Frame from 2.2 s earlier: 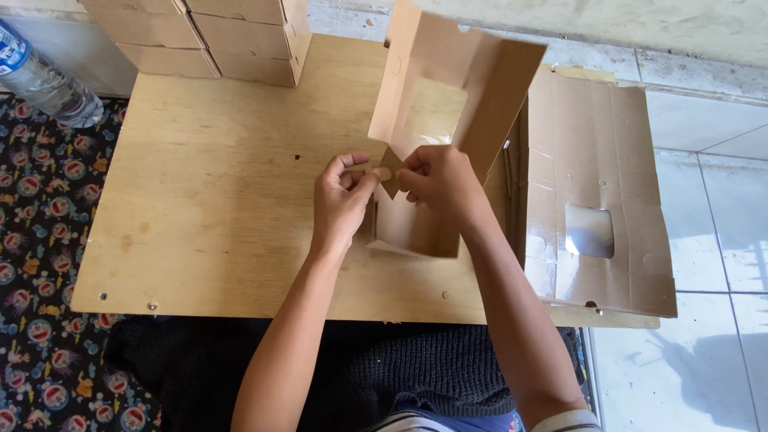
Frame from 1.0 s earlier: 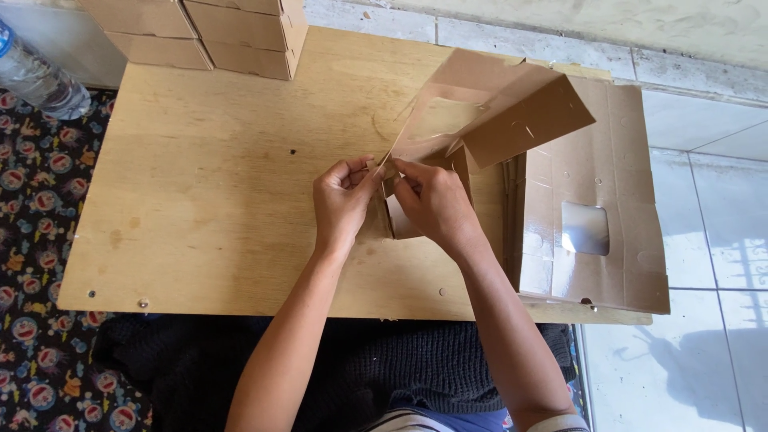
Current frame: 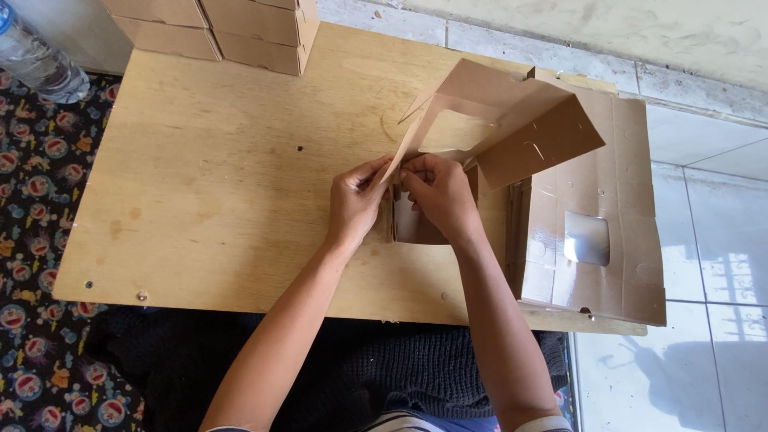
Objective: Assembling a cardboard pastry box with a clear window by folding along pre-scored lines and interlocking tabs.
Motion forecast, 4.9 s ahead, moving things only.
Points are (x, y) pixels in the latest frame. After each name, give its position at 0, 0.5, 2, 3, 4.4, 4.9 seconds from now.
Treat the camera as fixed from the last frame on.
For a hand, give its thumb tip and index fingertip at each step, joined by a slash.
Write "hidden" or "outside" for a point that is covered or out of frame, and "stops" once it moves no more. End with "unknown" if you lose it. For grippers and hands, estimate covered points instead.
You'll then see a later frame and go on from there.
brown cardboard pastry box with window: (462, 150) (443, 147) (472, 151) (449, 147) stops
left hand: (395, 167)/(396, 156) (404, 175)/(392, 158) (403, 193)/(427, 178) (394, 182)/(411, 183) (358, 189)/(367, 180) (527, 167)/(491, 167)
right hand: (404, 178)/(402, 175) (403, 182)/(401, 179) (432, 186)/(430, 177) (479, 200)/(479, 193) (478, 206)/(489, 202) (495, 196)/(510, 197)

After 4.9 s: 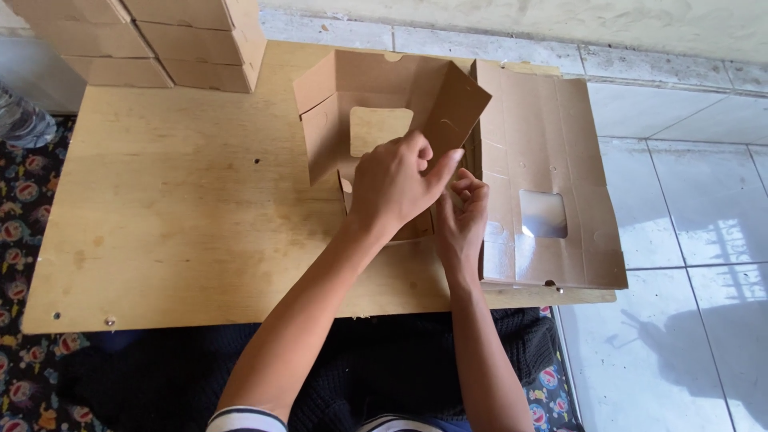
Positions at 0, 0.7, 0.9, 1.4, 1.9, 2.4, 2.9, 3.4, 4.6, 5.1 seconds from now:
brown cardboard pastry box with window: (386, 150) (376, 142) (368, 126) (387, 130) (398, 136) (399, 144) (394, 149) (383, 157) (347, 162) (346, 173)
left hand: (454, 156)/(425, 161) (407, 163)/(400, 169) (403, 157)/(395, 162) (425, 160)/(422, 172) (389, 209)/(412, 181) (394, 210)/(410, 184) (387, 223)/(404, 198) (411, 246)/(414, 229) (381, 194)/(383, 183) (378, 209)/(380, 195)
right hand: (441, 189)/(455, 188) (433, 184)/(442, 184) (425, 186)/(445, 185) (404, 188)/(427, 166) (452, 159)/(451, 159) (455, 175)/(459, 159) (439, 199)/(457, 161) (413, 189)/(437, 146) (391, 205)/(423, 191) (405, 202)/(415, 180)

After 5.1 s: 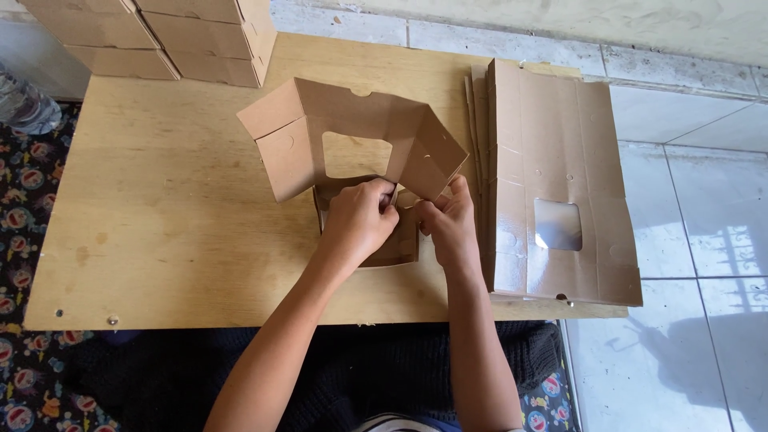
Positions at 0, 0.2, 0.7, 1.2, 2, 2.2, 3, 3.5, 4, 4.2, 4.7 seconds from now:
brown cardboard pastry box with window: (360, 172) (360, 173) (368, 171) (366, 170) (375, 170) (373, 169) (372, 160) (377, 162) (387, 159) (387, 159) (394, 159)
left hand: (392, 210)/(394, 195) (394, 211)/(396, 195) (394, 212)/(394, 195) (396, 209)/(396, 192) (400, 209)/(401, 196) (398, 207)/(399, 194) (395, 197)/(406, 188) (408, 196)/(412, 197) (412, 195)/(416, 195) (411, 197)/(412, 197) (403, 207)/(413, 206)
right hand: (419, 204)/(431, 181) (419, 204)/(432, 183) (425, 202)/(435, 179) (407, 200)/(424, 177) (416, 204)/(435, 180) (409, 206)/(428, 183) (415, 194)/(423, 188) (415, 192)/(415, 195) (416, 191)/(414, 189) (416, 192)/(413, 189) (417, 193)/(423, 188)

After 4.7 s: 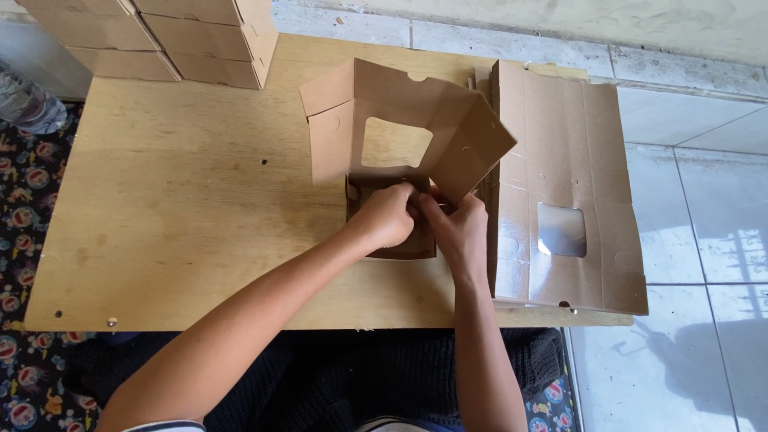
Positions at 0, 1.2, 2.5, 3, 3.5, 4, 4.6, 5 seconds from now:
brown cardboard pastry box with window: (396, 162) (395, 173) (408, 174) (415, 173) (412, 171) (406, 162) (423, 184) (424, 194)
left hand: (405, 211)/(415, 209) (333, 150)/(329, 148) (360, 185)/(362, 177) (374, 193)/(377, 184) (381, 199)/(377, 198) (390, 204)/(386, 207) (362, 189)/(372, 183) (377, 201)/(366, 180)
right hand: (419, 197)/(426, 192) (313, 115)/(321, 97) (400, 196)/(422, 195) (390, 194)/(394, 195) (395, 194)/(400, 196) (404, 202)/(401, 185) (384, 193)/(387, 200) (385, 179)/(386, 200)

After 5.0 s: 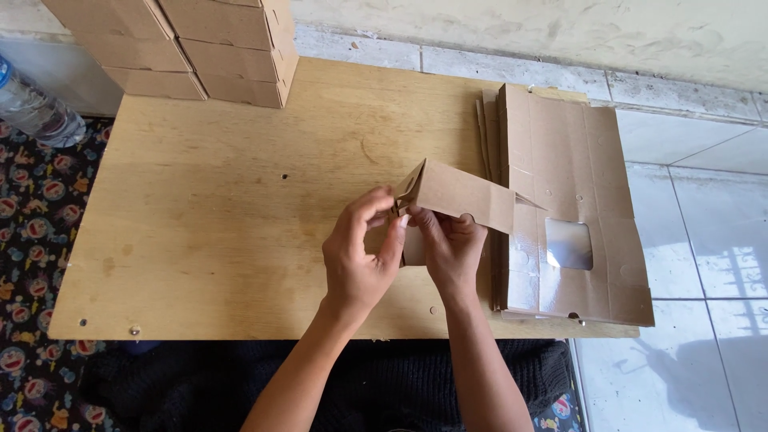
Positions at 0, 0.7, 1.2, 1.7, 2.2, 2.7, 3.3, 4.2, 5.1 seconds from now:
brown cardboard pastry box with window: (444, 210) (439, 235) (432, 239) (427, 229) (418, 235) (411, 221) (410, 219) (415, 218) (417, 218)
left hand: (401, 216)/(392, 197) (387, 205)/(389, 206) (394, 199)/(397, 184) (379, 195)/(378, 182) (459, 275)/(435, 269) (426, 258)/(428, 269) (429, 250)/(435, 259) (426, 261)/(437, 269) (434, 263)/(449, 272)
right hand: (406, 196)/(406, 215) (429, 235)/(430, 234) (411, 239)/(442, 213) (499, 280)/(472, 265) (463, 276)/(463, 277) (480, 261)/(479, 255) (475, 258)/(475, 256) (451, 259)/(454, 261) (451, 259)/(457, 262)

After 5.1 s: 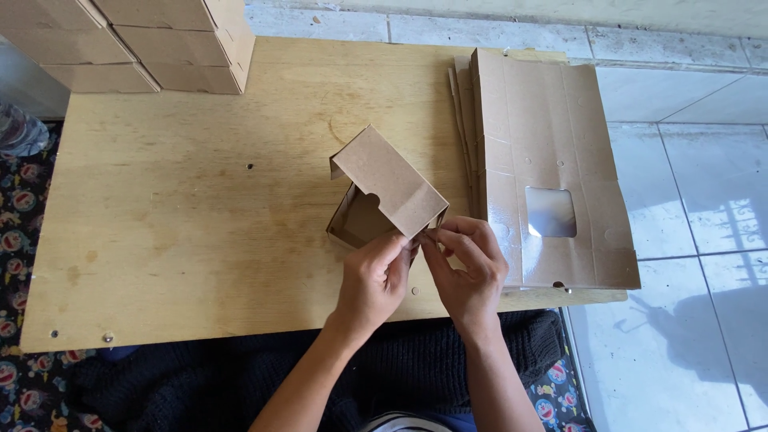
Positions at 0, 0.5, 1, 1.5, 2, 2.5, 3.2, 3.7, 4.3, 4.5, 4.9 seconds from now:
brown cardboard pastry box with window: (384, 194) (382, 209) (385, 210) (388, 210) (386, 202) (389, 204) (384, 213) (387, 218) (398, 229) (399, 232) (403, 241)
left hand: (405, 240)/(420, 248) (409, 235)/(418, 246) (416, 239)/(421, 251) (412, 245)/(416, 253) (419, 241)/(427, 241) (413, 240)/(421, 249) (419, 246)/(412, 251) (424, 251)/(414, 259) (429, 245)/(413, 262) (437, 245)/(409, 269) (433, 276)/(429, 280)
right hand: (423, 234)/(428, 237) (435, 236)/(433, 231) (438, 240)/(446, 232) (436, 242)/(442, 242) (437, 239)/(441, 241) (427, 246)/(433, 238) (426, 255)/(444, 239) (424, 259)/(445, 234) (434, 257)/(459, 206) (430, 256)/(460, 206) (422, 254)/(462, 194)

